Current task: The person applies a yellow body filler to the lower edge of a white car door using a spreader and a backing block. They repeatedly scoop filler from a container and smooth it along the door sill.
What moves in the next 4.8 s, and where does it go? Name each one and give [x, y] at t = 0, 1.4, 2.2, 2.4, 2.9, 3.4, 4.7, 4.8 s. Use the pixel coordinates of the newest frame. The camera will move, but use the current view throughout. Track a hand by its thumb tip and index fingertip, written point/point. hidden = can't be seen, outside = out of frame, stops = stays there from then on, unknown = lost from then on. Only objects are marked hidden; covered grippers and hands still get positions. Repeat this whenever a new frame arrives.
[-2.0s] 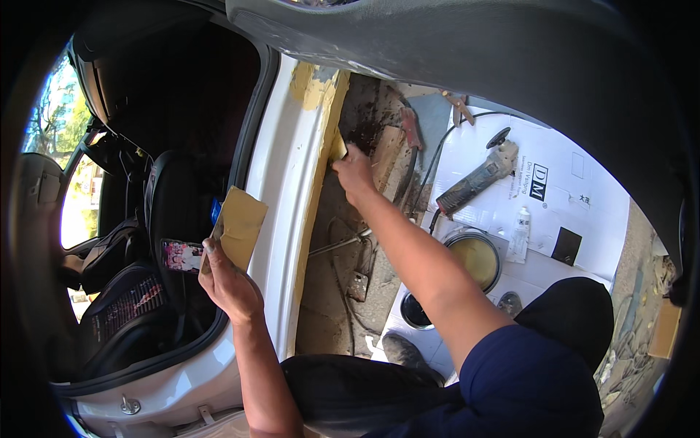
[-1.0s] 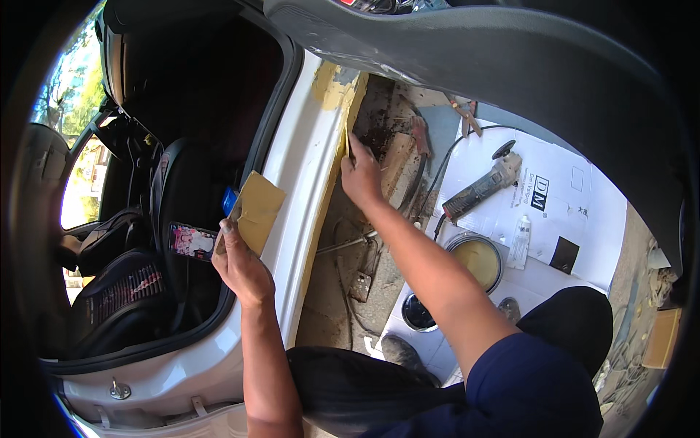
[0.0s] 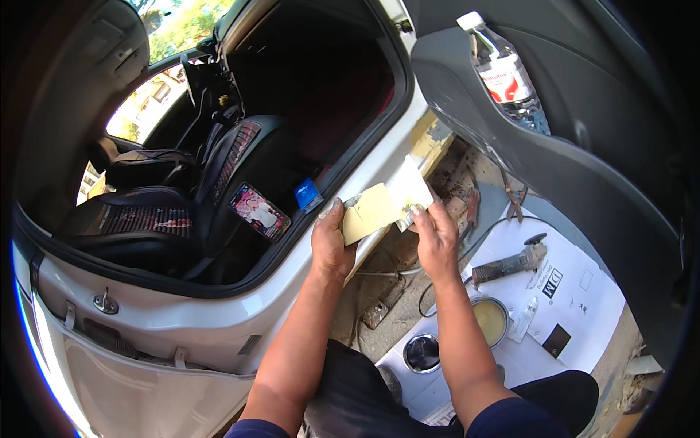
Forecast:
filler-coated metal backing plate: [369, 214] [320, 209] [325, 210] [330, 205] [327, 210] [333, 205] [344, 201] [345, 200]
filler-coated metal spreader: [411, 191] [429, 217] [404, 215] [387, 235] [430, 178] [390, 233] [379, 244] [403, 225]
left hand: [335, 199]/[349, 200] [286, 207]/[310, 201] [293, 207]/[306, 200] [300, 201]/[315, 195] [292, 208]/[309, 201] [299, 201]/[319, 194] [303, 195]/[328, 191] [303, 196]/[327, 192]
right hand: [418, 210]/[415, 188] [437, 218]/[432, 213] [396, 222]/[407, 203] [383, 247]/[393, 225] [427, 192]/[432, 175] [381, 243]/[394, 223] [388, 251]/[377, 235] [403, 237]/[398, 219]

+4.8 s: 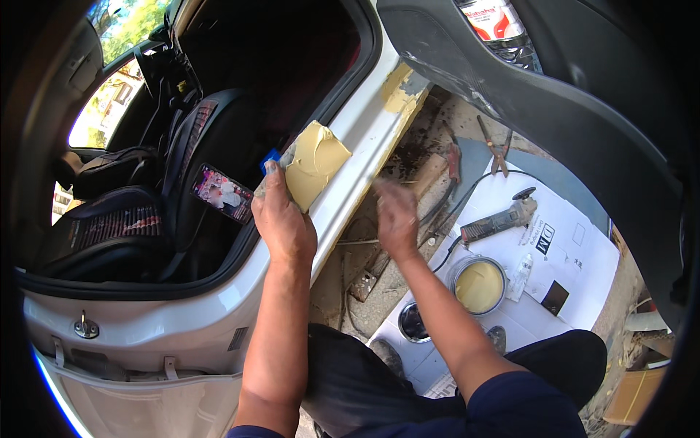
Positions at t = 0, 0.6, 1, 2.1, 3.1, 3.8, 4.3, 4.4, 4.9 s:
filler-coated metal backing plate: [314, 164] [300, 173] [316, 161] [324, 159] [287, 156] [320, 167] [310, 162] [301, 163] [302, 176]
filler-coated metal spreader: [382, 186] [383, 177] [356, 233] [389, 161] [331, 199] [367, 163] [356, 175] [384, 156] [425, 99]
left hand: [265, 166]/[293, 158] [259, 174]/[283, 164] [275, 160]/[297, 152] [285, 165]/[310, 155] [255, 166]/[284, 156] [277, 169]/[299, 158] [269, 168]/[293, 161] [264, 170]/[288, 161] [265, 179]/[284, 175]
right hand: [383, 200]/[376, 180] [377, 191]/[383, 170] [359, 244]/[362, 229] [403, 163]/[401, 156] [360, 198]/[339, 186] [386, 174]/[373, 156] [380, 183]/[365, 168] [402, 167]/[395, 151] [428, 107]/[429, 95]

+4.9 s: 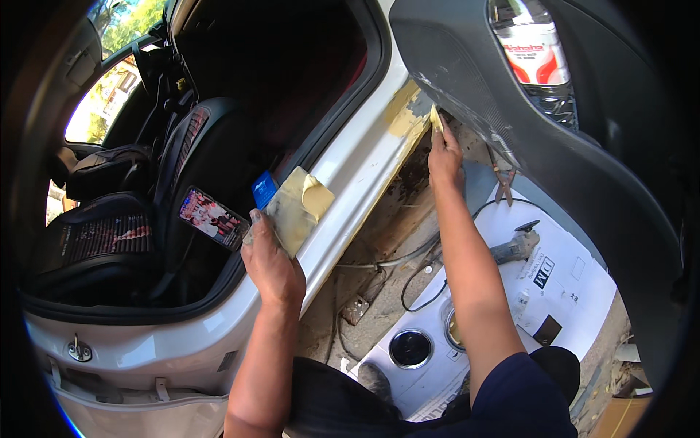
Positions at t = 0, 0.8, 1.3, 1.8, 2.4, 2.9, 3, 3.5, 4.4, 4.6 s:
filler-coated metal backing plate: [297, 209] [314, 202] [311, 206] [314, 206] [313, 207] [313, 206] [318, 202] [347, 204] [367, 202] [388, 223]
filler-coated metal spreader: [435, 120] [417, 171] [431, 122] [419, 146] [448, 128] [402, 180] [401, 192] [394, 166] [458, 265] [493, 303]
left hand: [257, 212]/[277, 207] [269, 203]/[292, 199] [262, 207]/[291, 206] [264, 205]/[293, 203] [264, 209]/[287, 203] [269, 205]/[295, 204] [280, 202]/[300, 204] [299, 197]/[324, 190] [317, 193]/[346, 186] [361, 210]/[383, 210]
right hand: [438, 129]/[440, 116] [421, 179]/[423, 157] [438, 139]/[431, 122] [417, 163]/[412, 145] [446, 136]/[450, 125] [402, 191]/[408, 174] [410, 204]/[413, 191] [407, 193]/[402, 174] [467, 270]/[451, 249] [499, 303]/[486, 290]

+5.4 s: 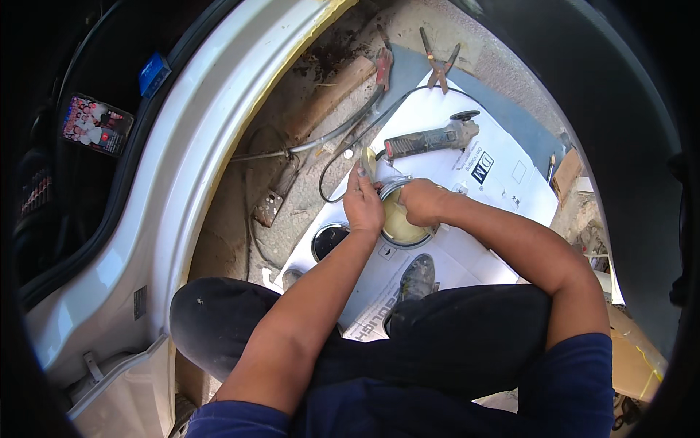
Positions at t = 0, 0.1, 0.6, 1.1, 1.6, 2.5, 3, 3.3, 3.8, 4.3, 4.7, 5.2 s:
filler-coated metal backing plate: [367, 164] [367, 165] [368, 170] [369, 170] [376, 140] [376, 122] [367, 109] [391, 103] [390, 111] [380, 105] [373, 104] [398, 111]
filler-coated metal spreader: [400, 199] [397, 201] [401, 226] [404, 218] [445, 161] [407, 100] [427, 94] [447, 61] [407, 82] [407, 86] [414, 93] [452, 71]
left hand: [362, 168]/[363, 159] [360, 168]/[361, 159] [355, 169]/[362, 162] [352, 170]/[363, 164] [344, 140]/[361, 138] [345, 106]/[372, 100] [329, 99]/[354, 92] [346, 93]/[370, 88] [350, 98]/[370, 94] [339, 96]/[365, 87] [330, 95]/[355, 87] [356, 101]/[379, 100]
right hand: [416, 212]/[415, 212] [415, 213]/[414, 214] [401, 223]/[395, 216] [409, 215]/[402, 208] [458, 163]/[446, 145] [444, 125]/[411, 111] [465, 113]/[443, 96] [466, 85]/[454, 61] [432, 113]/[421, 81] [432, 122]/[419, 94] [438, 123]/[425, 99] [469, 87]/[457, 69]

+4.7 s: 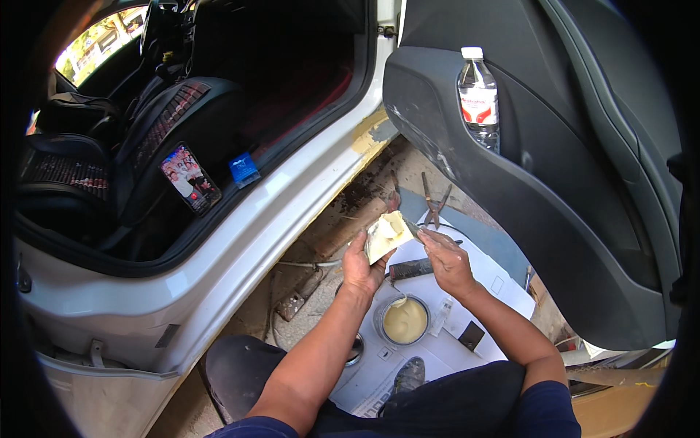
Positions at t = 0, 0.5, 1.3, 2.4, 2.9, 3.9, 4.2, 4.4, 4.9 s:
filler-coated metal backing plate: [387, 237] [403, 243] [386, 230] [408, 254] [396, 248] [408, 245] [404, 250] [409, 253] [409, 254]
filler-coated metal spreader: [415, 230] [441, 213] [432, 233] [425, 231] [412, 226] [428, 230] [426, 237] [432, 241] [433, 243]
white hardener tube: [440, 316] [440, 316] [440, 316] [440, 316] [440, 315] [442, 270] [439, 276] stops
left hand: [360, 227]/[377, 223] [377, 234]/[391, 234] [360, 222]/[375, 219] [381, 246]/[397, 244] [371, 243]/[386, 241] [383, 232]/[393, 240] [383, 237]/[390, 247] [389, 237]/[397, 248] [390, 241]/[400, 249]
right hand: [429, 250]/[422, 234] [450, 224]/[444, 212] [440, 235]/[430, 227] [435, 247]/[422, 249] [434, 317]/[449, 314] [435, 256]/[430, 262] [430, 265]/[427, 270] stops

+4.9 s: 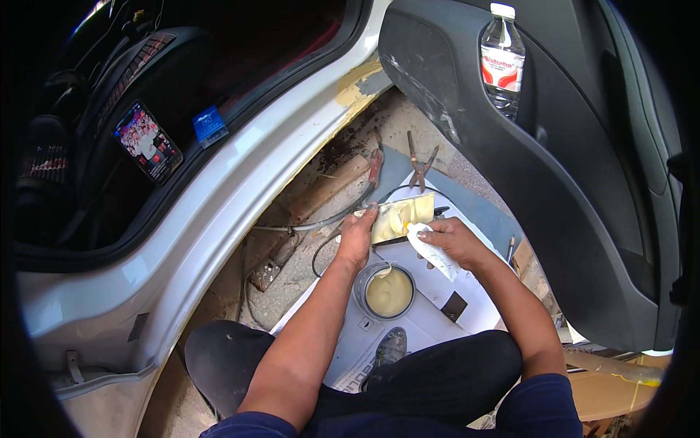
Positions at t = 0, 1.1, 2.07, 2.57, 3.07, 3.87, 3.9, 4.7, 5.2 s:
filler-coated metal backing plate: [394, 220] [390, 152] [281, 150] [305, 158] [330, 170] [297, 173] [297, 173] [292, 141] [311, 161]
filler-coated metal spreader: [421, 209] [433, 123] [343, 84] [352, 104] [369, 119] [338, 141] [328, 147] [310, 174] [376, 98]
white hardener tube: [434, 251] [446, 287] [446, 287] [446, 287] [446, 287] [446, 287] [446, 287] hidden hidden
left hand: [373, 204]/[384, 213] [344, 137]/[370, 139] [212, 145]/[253, 129] [244, 153]/[281, 141] [275, 159]/[308, 152] [254, 162]/[284, 151] [255, 162]/[286, 151] [265, 154]/[284, 153] [245, 159]/[278, 147]
right hand: [419, 236]/[416, 241] [373, 199]/[361, 176] [192, 139]/[178, 106] [398, 122]/[356, 108] [409, 129]/[361, 114] [366, 154]/[345, 130] [357, 164]/[331, 146] [340, 187]/[311, 165] [387, 128]/[367, 105]

